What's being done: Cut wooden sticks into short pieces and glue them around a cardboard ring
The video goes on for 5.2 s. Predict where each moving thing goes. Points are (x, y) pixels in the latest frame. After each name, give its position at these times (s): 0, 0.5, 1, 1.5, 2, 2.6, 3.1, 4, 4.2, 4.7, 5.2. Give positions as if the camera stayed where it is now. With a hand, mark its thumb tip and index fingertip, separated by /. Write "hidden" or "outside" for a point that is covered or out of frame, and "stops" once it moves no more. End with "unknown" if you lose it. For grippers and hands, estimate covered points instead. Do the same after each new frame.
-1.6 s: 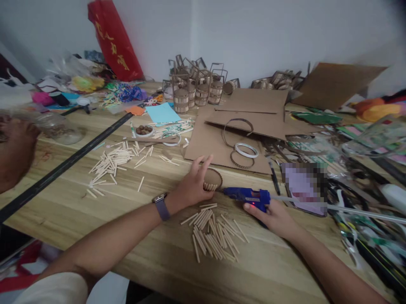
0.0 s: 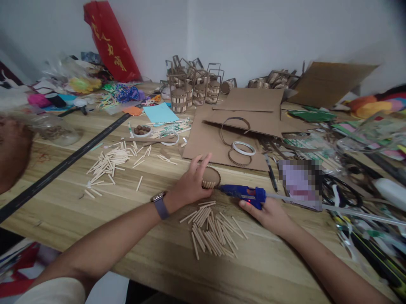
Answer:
blue hot glue gun: (247, 194) (256, 181) (249, 181) stops
short wooden stick: hidden hidden hidden (222, 219) (223, 191) (216, 188) stops
right hand: (239, 201)/(234, 199) (247, 185)/(248, 193) (250, 196)/(248, 198) (223, 218)/(223, 223) (225, 186)/(227, 189) (218, 186)/(219, 188) (218, 186)/(217, 188) (217, 186)/(216, 188) (218, 186)/(217, 188) (229, 180)/(228, 180) (250, 189)/(254, 188)

